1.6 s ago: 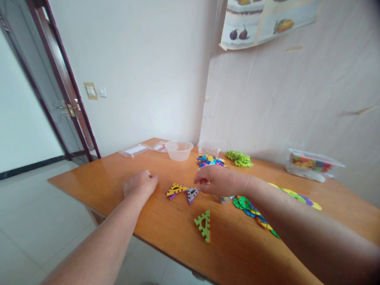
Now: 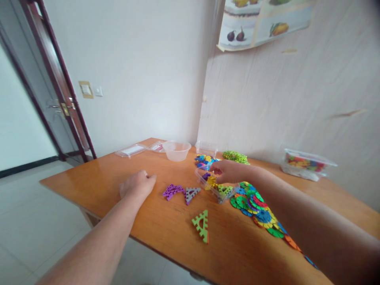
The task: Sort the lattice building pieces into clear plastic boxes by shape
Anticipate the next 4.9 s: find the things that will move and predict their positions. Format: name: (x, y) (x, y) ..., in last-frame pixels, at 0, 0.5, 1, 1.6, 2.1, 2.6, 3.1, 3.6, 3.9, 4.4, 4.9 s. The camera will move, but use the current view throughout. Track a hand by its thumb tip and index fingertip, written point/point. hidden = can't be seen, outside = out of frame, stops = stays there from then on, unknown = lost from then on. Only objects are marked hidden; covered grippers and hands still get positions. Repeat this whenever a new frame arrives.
green lattice triangle: (202, 224) (202, 224) (202, 226) (215, 192) (224, 191) stops
grey lattice triangle: (191, 193) (191, 193) (191, 193) (191, 193) (191, 193) (191, 193) (189, 196) (189, 197) (188, 197) (210, 171) (226, 183)
right hand: (219, 181)/(213, 176) (220, 190)/(211, 190) (211, 225)/(199, 223) (222, 195)/(216, 194) (237, 186)/(227, 182) (228, 199)/(219, 198) (204, 199)/(195, 197) (198, 200)/(193, 195) (198, 199)/(193, 195) (213, 177)/(206, 173) (233, 185)/(224, 181)

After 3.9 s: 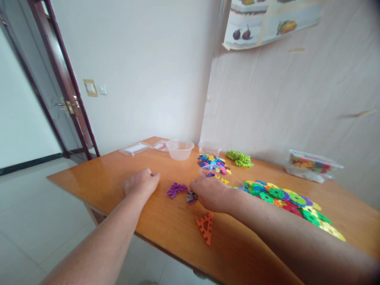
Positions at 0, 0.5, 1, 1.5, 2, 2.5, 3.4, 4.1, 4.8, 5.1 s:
grey lattice triangle: (192, 196) (214, 170) (230, 183) (229, 190) stops
orange lattice triangle: (206, 227) (206, 227) (206, 227) (206, 227) (207, 228) (215, 192) (223, 168) (209, 175) stops
right hand: (201, 198)/(196, 194) (217, 177)/(209, 172) (237, 185)/(227, 181) (234, 191)/(227, 190) (216, 224)/(211, 225) (223, 195)/(218, 194) (226, 173)/(224, 171) (219, 169)/(219, 169) (178, 193)/(171, 189) (178, 193)/(174, 192)

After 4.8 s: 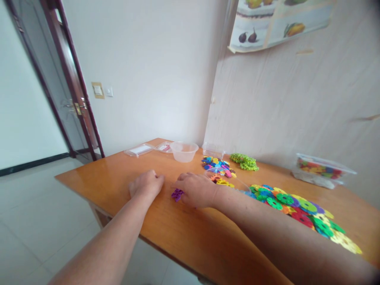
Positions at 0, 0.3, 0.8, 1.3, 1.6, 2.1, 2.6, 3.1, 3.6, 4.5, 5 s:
purple lattice triangle: (178, 194) (180, 195) (203, 213) (209, 221) (210, 220) (220, 167) (215, 177) (215, 177) (214, 177) hidden hidden
purple lattice triangle: (198, 198) (198, 198) (198, 198) (198, 198) (198, 198) (198, 198) (198, 198) (198, 198) (197, 203) (216, 172) (215, 175)
right hand: (182, 196)/(175, 192) (182, 196)/(179, 195) (212, 213)/(206, 210) (219, 229)/(221, 226) (220, 228)/(224, 230) (224, 172)/(225, 172) (221, 174)/(222, 173) (213, 182)/(208, 183) (203, 207)/(198, 202) (221, 173)/(221, 170) (208, 179)/(204, 176)

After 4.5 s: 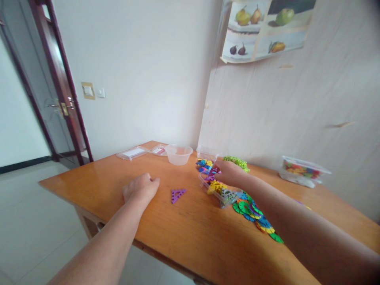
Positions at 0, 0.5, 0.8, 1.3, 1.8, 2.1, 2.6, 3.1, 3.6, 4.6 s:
purple lattice triangle: (176, 195) (176, 195) (177, 195) (187, 185) (210, 176) (215, 182) stops
clear rectangular plastic box: (220, 192) (220, 192) (220, 192) (220, 192) (220, 192) (220, 192) (220, 192) (220, 192) (220, 192) (236, 194)
right hand: (215, 176)/(215, 173) (203, 181)/(199, 178) (185, 197)/(177, 191) (194, 188)/(188, 183) (217, 175)/(215, 174) (219, 183)/(216, 181) (237, 242)/(240, 252) (232, 239)/(234, 248) (233, 239)/(233, 247) (229, 225)/(218, 208)

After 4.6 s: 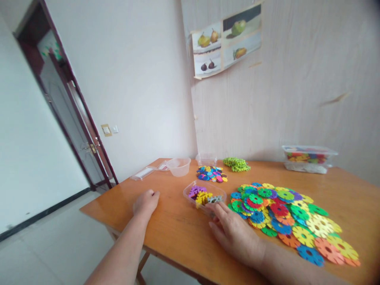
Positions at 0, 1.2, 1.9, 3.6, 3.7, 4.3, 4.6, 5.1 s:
clear rectangular plastic box: (205, 197) (201, 201) (201, 202) (198, 201) stops
clear lid with label: (143, 173) (143, 173) (143, 173) (141, 179) (140, 180) (147, 183) (145, 182) (147, 179)
left hand: (157, 192)/(155, 201) (187, 198)/(193, 191) (189, 190)/(192, 187) (143, 185)/(142, 186) (144, 186)/(142, 188) (153, 187)/(141, 184) (149, 184)/(141, 185) (144, 182)/(144, 186)
right hand: (217, 225)/(206, 211) (216, 216)/(223, 224) (218, 213)/(222, 224) unknown

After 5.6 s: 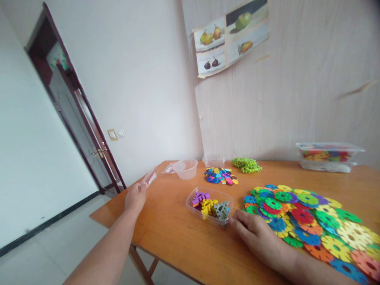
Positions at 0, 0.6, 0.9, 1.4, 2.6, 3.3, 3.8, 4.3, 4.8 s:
clear lid with label: (149, 179) (160, 189) (159, 189) (159, 185) (163, 185) (169, 185) (167, 196) stops
clear lid with label: hidden hidden hidden hidden hidden hidden (163, 193) (153, 193) (143, 193)
left hand: (144, 184)/(145, 188) (154, 187)/(154, 191) (163, 193)/(148, 187) (161, 191)/(147, 180) (158, 181)/(156, 176) (168, 190)/(169, 188) (169, 194)/(163, 187) unknown

